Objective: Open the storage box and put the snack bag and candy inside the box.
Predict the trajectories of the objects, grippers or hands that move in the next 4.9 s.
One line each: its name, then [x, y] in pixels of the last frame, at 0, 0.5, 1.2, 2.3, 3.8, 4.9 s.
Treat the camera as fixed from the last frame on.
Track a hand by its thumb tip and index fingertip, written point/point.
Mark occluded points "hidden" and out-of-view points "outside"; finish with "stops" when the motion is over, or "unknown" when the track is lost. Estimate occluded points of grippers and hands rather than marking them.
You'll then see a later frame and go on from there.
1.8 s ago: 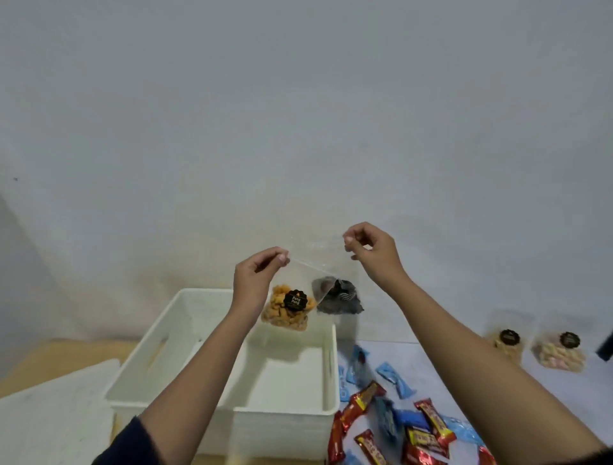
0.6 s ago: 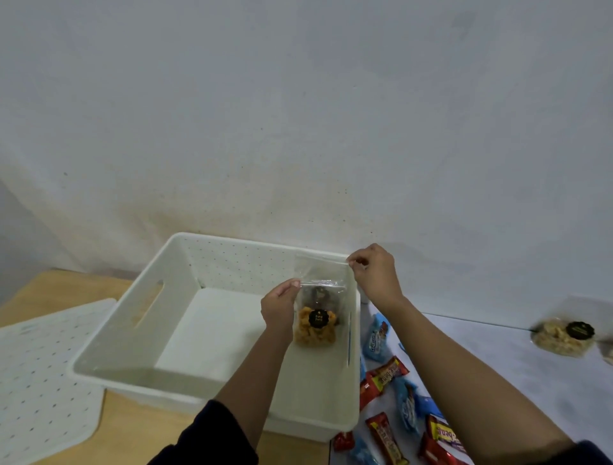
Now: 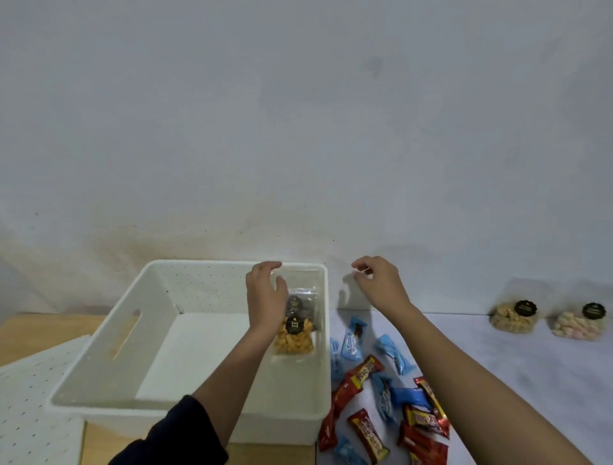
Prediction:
clear bag of pale yellow snacks: [517, 311] [517, 311] [533, 309] [543, 311] [359, 263] [292, 355]
clear bag of pastel snacks: [582, 317] [582, 317] [577, 317] [578, 323] [441, 262] [298, 319]
left hand: [279, 274]/[281, 261] [493, 292]/[482, 275] [534, 287]/[516, 281] [538, 286]/[520, 288] [336, 203]/[345, 203] [276, 316]/[278, 315]
right hand: [356, 270]/[351, 265] [586, 308]/[577, 296] outside outside [485, 219]/[482, 221] [316, 296]/[312, 296]

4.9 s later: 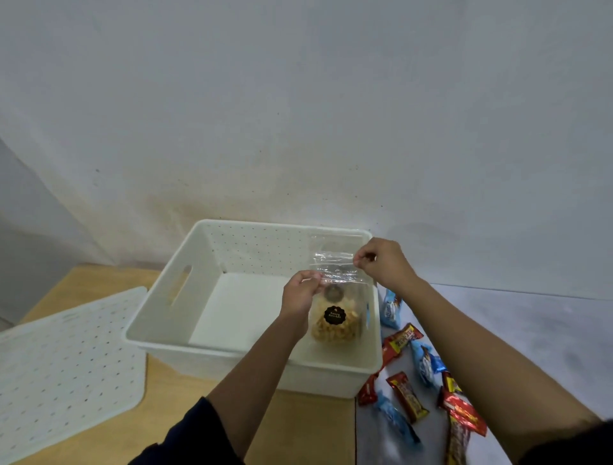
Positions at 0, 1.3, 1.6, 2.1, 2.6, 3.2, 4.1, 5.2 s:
clear bag of pale yellow snacks: [335, 315] hidden [327, 327] stops
clear bag of pastel snacks: [335, 286] hidden hidden hidden hidden hidden hidden [333, 303]
clear tub of dark blue packets: hidden outside outside outside outside outside outside [335, 309]
clear tub of light blue packets: outside outside outside outside outside outside outside [342, 241]
left hand: [320, 278]/[322, 277] [398, 268]/[395, 257] [579, 386]/[555, 355] outside outside outside outside [295, 252]/[288, 204]
right hand: [359, 261]/[355, 262] [504, 284]/[486, 265] outside outside outside outside outside [357, 254]/[383, 197]

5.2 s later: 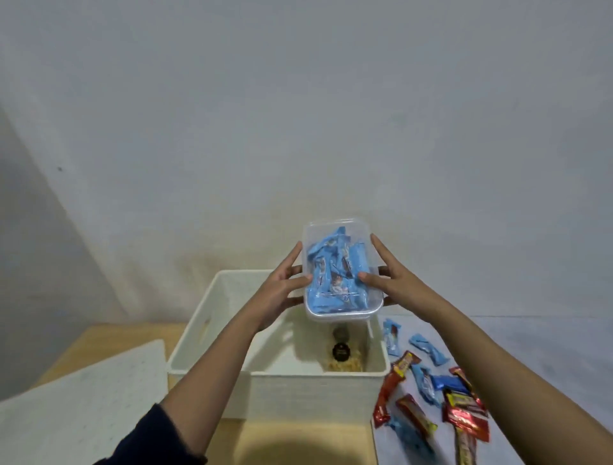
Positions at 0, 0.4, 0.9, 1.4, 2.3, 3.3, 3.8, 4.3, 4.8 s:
clear tub of dark blue packets: [343, 313] [261, 345] [267, 365] [272, 366] [236, 360] [243, 348] [246, 342] stops
clear tub of light blue packets: [340, 269] [259, 306] [264, 328] [270, 328] [233, 325] stops
handful of light blue and red candy bars: [402, 376] [402, 376] [402, 376] [402, 376] [402, 376] [402, 376] [402, 376] [403, 407] [388, 380]
handful of red candy bars: [465, 407] [465, 407] [465, 407] [465, 407] [465, 407] [465, 407] [465, 407] [465, 407] [460, 391]
left hand: [310, 275]/[300, 243] [242, 310]/[231, 279] [246, 332]/[244, 301] [244, 306]/[242, 278] [207, 302]/[206, 280] [290, 269]/[286, 255] outside/[455, 432] outside/[436, 435] [446, 409]/[401, 368]
right hand: [354, 272]/[366, 233] [266, 306]/[284, 272] [270, 335]/[293, 301] [275, 335]/[295, 303] [239, 333]/[264, 299] [356, 282]/[365, 259] [517, 443]/[536, 397] [505, 460]/[532, 420] [469, 411]/[463, 358]

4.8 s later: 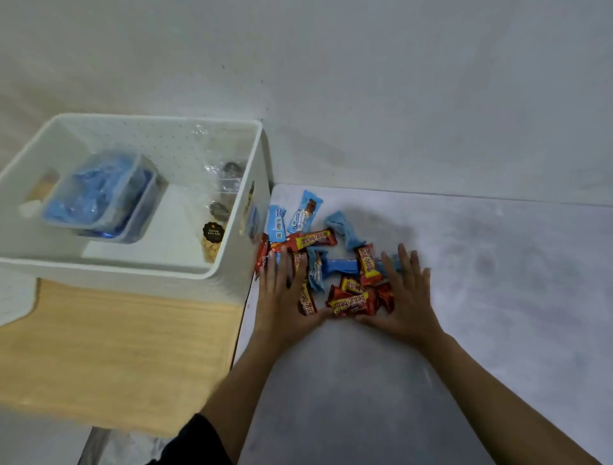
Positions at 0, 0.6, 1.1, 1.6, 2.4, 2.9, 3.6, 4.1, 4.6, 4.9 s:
handful of light blue and red candy bars: [292, 264] [293, 234] [303, 263] [305, 267] [319, 247] [321, 243] [237, 126] [113, 158] [149, 158] [162, 240]
handful of red candy bars: [364, 286] [353, 254] [367, 253] [354, 241] [380, 241] [398, 241] [336, 136] [157, 160] [176, 165] [167, 197]
left hand: [333, 306]/[301, 256] [318, 208]/[290, 187] [340, 270]/[314, 224] [338, 286]/[314, 231] [339, 239]/[322, 217] [335, 238]/[322, 215] [231, 118]/[215, 72] [68, 148]/[52, 116] [98, 144]/[98, 126] [86, 128]/[107, 122]
right hand: [355, 312]/[381, 251] [344, 271]/[353, 230] [363, 257]/[375, 213] [340, 254]/[344, 212] [371, 239]/[373, 223] [385, 235]/[391, 221] [299, 136]/[304, 102] [100, 162]/[107, 136] [114, 152]/[140, 134] [128, 136]/[142, 116]

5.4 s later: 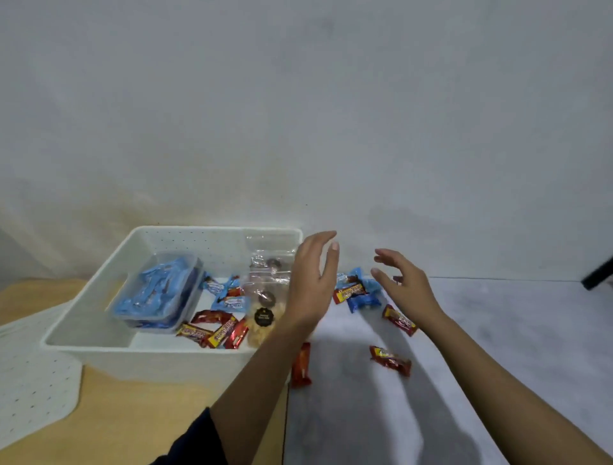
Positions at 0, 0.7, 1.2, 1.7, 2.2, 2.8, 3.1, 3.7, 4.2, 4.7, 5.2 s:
handful of blue and red-yellow candy bars: [351, 290] [351, 290] [354, 292] [354, 291] [362, 293] [357, 294] [357, 293] [352, 302] [353, 271] [240, 232] [190, 256]
handful of red-yellow and light blue candy bars: [397, 324] [397, 337] [383, 304] [389, 298] [411, 305] [417, 313] [415, 314] [415, 324] [422, 291] [313, 241] [222, 263]
left hand: [336, 246]/[339, 235] [351, 352]/[325, 328] [364, 304]/[345, 282] [367, 297]/[348, 280] [372, 302]/[359, 288] [371, 305]/[355, 290] [372, 300]/[356, 282] [367, 309]/[349, 289] [375, 271]/[350, 255] [248, 232]/[226, 212] [177, 254]/[172, 240]
right hand: [373, 271]/[375, 251] [377, 360]/[385, 315] [374, 317]/[376, 283] [382, 299]/[380, 286] [406, 308]/[407, 296] [413, 311]/[412, 301] [411, 316]/[411, 300] [414, 329]/[412, 308] [408, 289]/[420, 273] [297, 241]/[308, 218] [206, 261]/[214, 256]

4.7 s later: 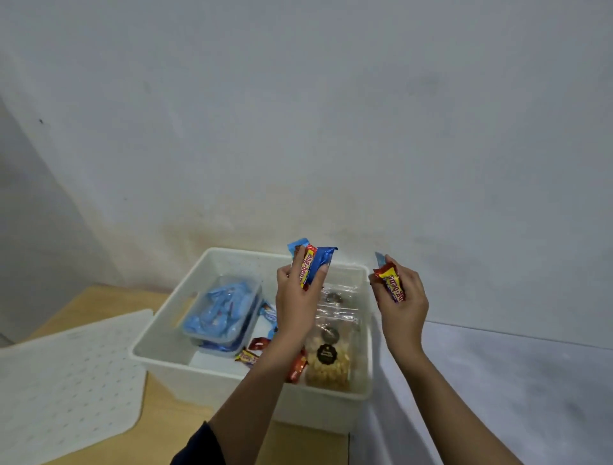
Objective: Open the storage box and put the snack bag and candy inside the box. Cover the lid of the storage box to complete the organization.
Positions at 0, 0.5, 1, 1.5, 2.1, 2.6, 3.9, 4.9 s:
white perforated box lid: [67, 383] [67, 383] [67, 383] [67, 383] [67, 383] [82, 389] [208, 282] [277, 306]
handful of blue and red-yellow candy bars: [310, 262] [253, 278] [259, 349] [259, 349] hidden hidden hidden hidden
handful of red-yellow and light blue candy bars: [389, 280] [289, 290] [279, 321] [279, 321] hidden hidden hidden hidden
left hand: [323, 263]/[301, 241] [247, 276]/[242, 261] [258, 279]/[263, 277] [141, 295]/[140, 286] outside outside [66, 363]/[13, 329] [171, 346]/[146, 317]
right hand: [371, 278]/[384, 256] [274, 286]/[281, 282] [283, 296]/[302, 285] [197, 304]/[203, 279] [50, 407]/[100, 358] [72, 432]/[119, 388] [228, 336]/[278, 299] [311, 362]/[350, 360]

